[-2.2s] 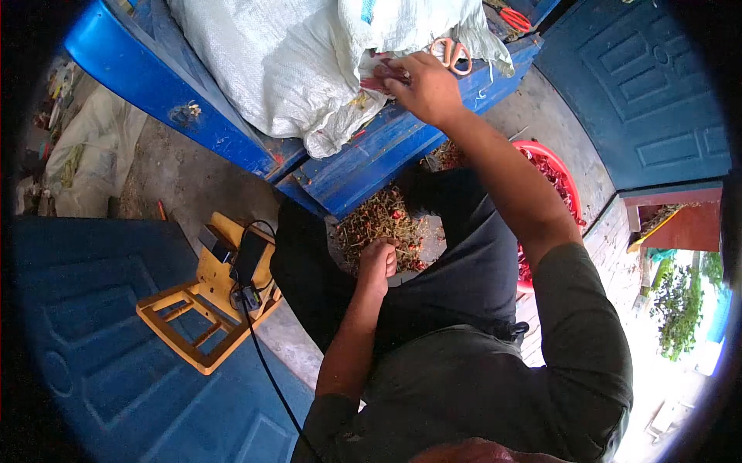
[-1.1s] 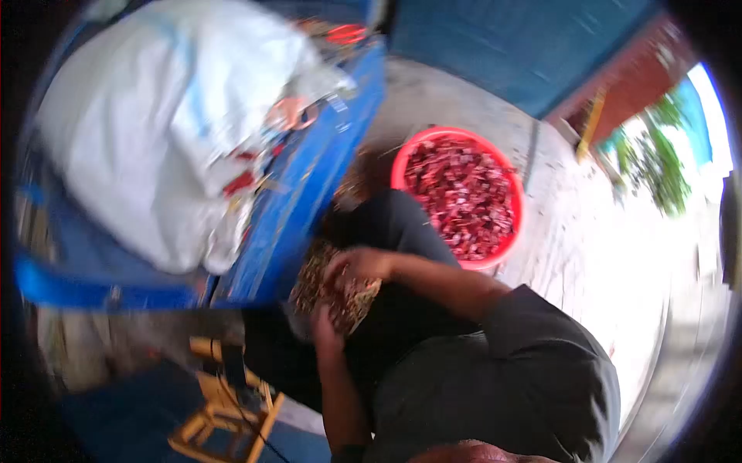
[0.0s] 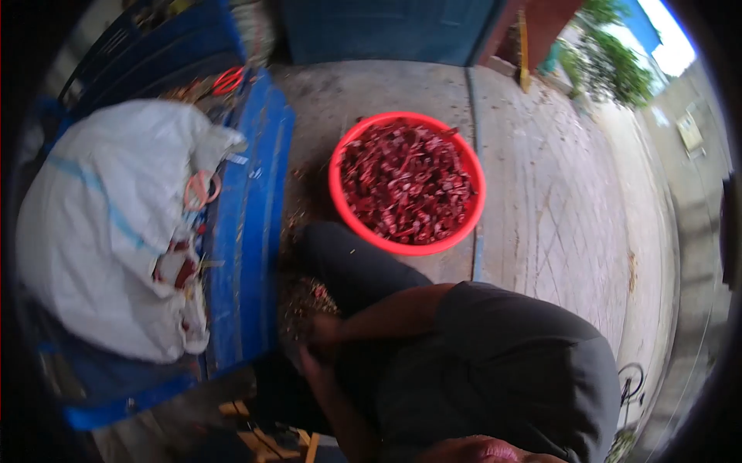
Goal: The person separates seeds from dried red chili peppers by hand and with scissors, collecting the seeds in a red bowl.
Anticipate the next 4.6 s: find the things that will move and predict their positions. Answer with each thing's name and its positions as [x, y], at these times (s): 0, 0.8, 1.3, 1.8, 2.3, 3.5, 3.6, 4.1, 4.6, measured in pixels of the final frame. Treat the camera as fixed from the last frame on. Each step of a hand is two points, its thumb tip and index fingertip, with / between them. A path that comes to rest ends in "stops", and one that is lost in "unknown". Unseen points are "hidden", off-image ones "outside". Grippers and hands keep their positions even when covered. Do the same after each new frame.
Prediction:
dried red chili pepper: hidden [293, 345] [288, 340] [294, 333] [294, 323] [278, 336] [276, 337] [276, 287] hidden
left hand: [307, 339]/[313, 331] [284, 344]/[287, 335] [282, 339]/[288, 337] [290, 335]/[294, 332] [291, 329]/[293, 323] [277, 346]/[280, 336] [275, 346]/[278, 337] [288, 348]/[290, 344] [291, 347]/[291, 343]
right hand: [311, 342]/[311, 337] [283, 335]/[285, 335] [281, 330]/[281, 329] [278, 320]/[288, 325] [282, 303]/[290, 316] [297, 302]/[296, 297] [300, 306]/[298, 295] [272, 270]/[270, 263] [221, 269]/[213, 257]

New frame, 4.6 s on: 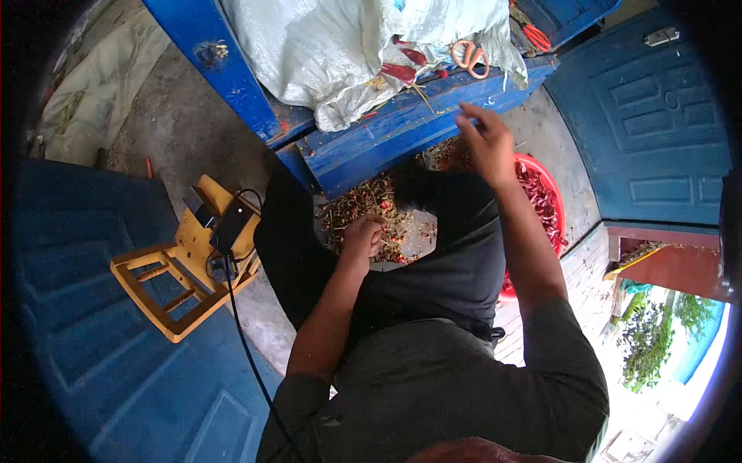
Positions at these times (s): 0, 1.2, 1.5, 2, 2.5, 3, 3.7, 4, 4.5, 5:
dried red chili pepper: [414, 56] [414, 56] [414, 56] [423, 68] hidden hidden hidden hidden hidden hidden
left hand: [380, 226]/[384, 223] [382, 226]/[386, 224] [382, 227]/[387, 225] [376, 225]/[380, 223] [390, 218]/[402, 224] [401, 230]/[408, 235] [384, 231]/[388, 233] [379, 232]/[382, 235] [374, 228]/[380, 238] [386, 231]/[390, 234]
right hand: [460, 122]/[464, 108] [538, 182]/[532, 180] [453, 104]/[459, 97] [430, 77]/[433, 73] [415, 272]/[408, 263] [398, 264]/[393, 252] [389, 235]/[395, 237] [399, 236]/[394, 231] [397, 229]/[398, 230] [400, 226]/[399, 222]

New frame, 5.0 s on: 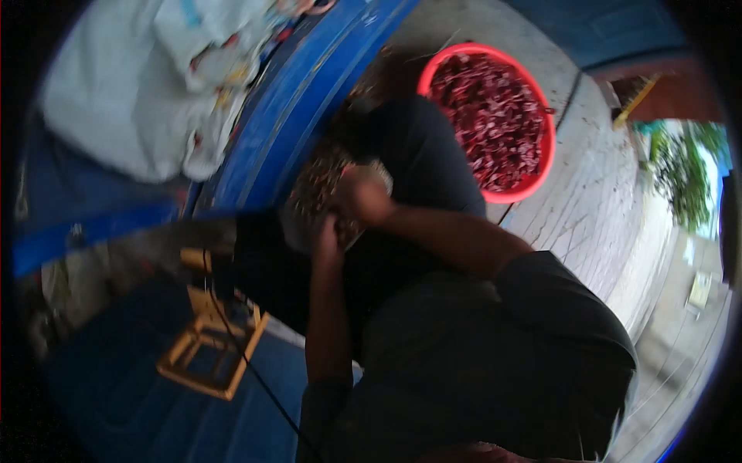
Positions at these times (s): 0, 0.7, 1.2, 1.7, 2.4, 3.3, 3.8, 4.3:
dried red chili pepper: hidden [335, 197] [331, 220] [325, 227] [335, 209] [331, 209] [334, 194] [336, 191]
left hand: [332, 211]/[337, 212] [326, 214]/[332, 205] [319, 212]/[327, 209] [315, 209]/[325, 206] [323, 202]/[335, 203] [323, 203]/[331, 202] [328, 199]/[334, 196] [331, 198]/[333, 200]
right hand: [336, 203]/[336, 199] [338, 182]/[341, 190] [336, 212]/[336, 211] [327, 230]/[318, 219] [332, 200]/[337, 200] [326, 193]/[329, 194] [334, 179]/[331, 185] [336, 171]/[336, 181]

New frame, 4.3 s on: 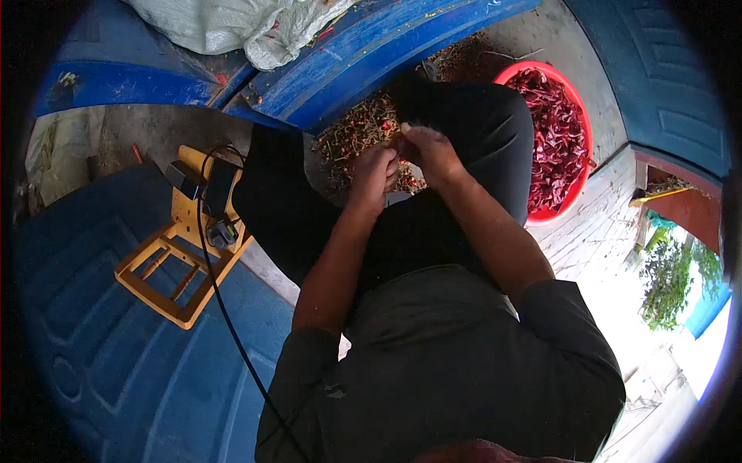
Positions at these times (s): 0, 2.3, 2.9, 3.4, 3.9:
white woven sack: [243, 23] hidden outside outside outside

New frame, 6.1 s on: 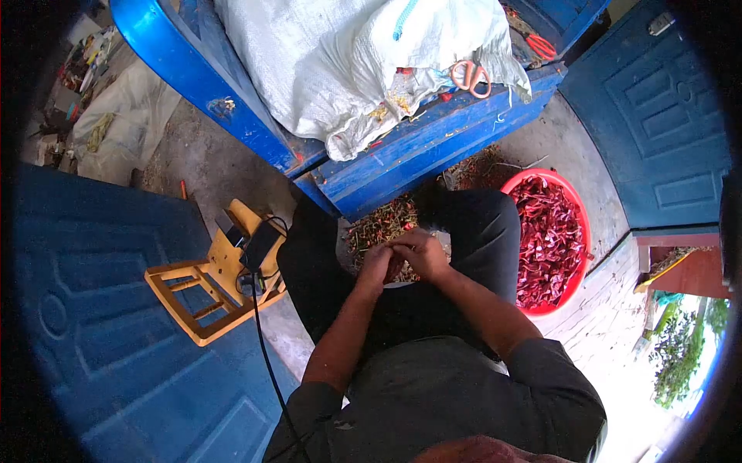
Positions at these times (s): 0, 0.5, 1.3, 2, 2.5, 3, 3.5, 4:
long dried red chili pepper: [394, 266] [396, 263] [401, 260] [400, 249] [407, 286] [386, 276] [390, 254] [386, 256]
left hand: [390, 248]/[398, 251] [390, 241]/[397, 246] [398, 249]/[405, 248] [390, 244]/[398, 242] [388, 244]/[397, 245] [382, 240]/[394, 241] [392, 232]/[399, 232] [384, 239]/[392, 233]
right hand: [398, 249]/[396, 239] [399, 242]/[399, 238] [407, 236]/[409, 240] [408, 221]/[408, 229] [408, 257]/[405, 259] [389, 255]/[390, 252] [396, 237]/[398, 236] [389, 232]/[390, 229]

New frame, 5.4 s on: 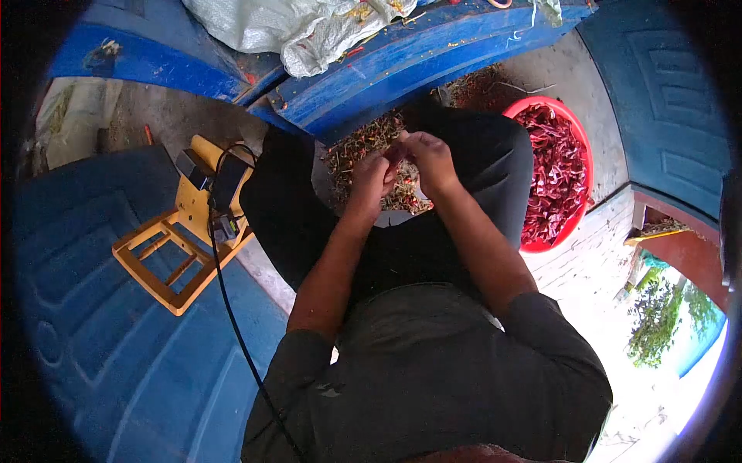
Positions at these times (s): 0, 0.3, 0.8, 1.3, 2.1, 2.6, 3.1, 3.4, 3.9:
long dried red chili pepper: [393, 155] [382, 173] [383, 187] [576, 178] hidden hidden hidden hidden hidden
left hand: [386, 158]/[395, 160] [375, 171]/[387, 170] [379, 176]/[385, 186] [382, 179]/[388, 190] [361, 176]/[369, 180] [367, 180]/[376, 185] stops
right hand: [404, 135]/[401, 143] [430, 118]/[426, 118] [387, 179]/[388, 167] [588, 179]/[596, 174] outside [412, 9]/outside [408, 13]/outside [392, 10]/outside [369, 11]/outside

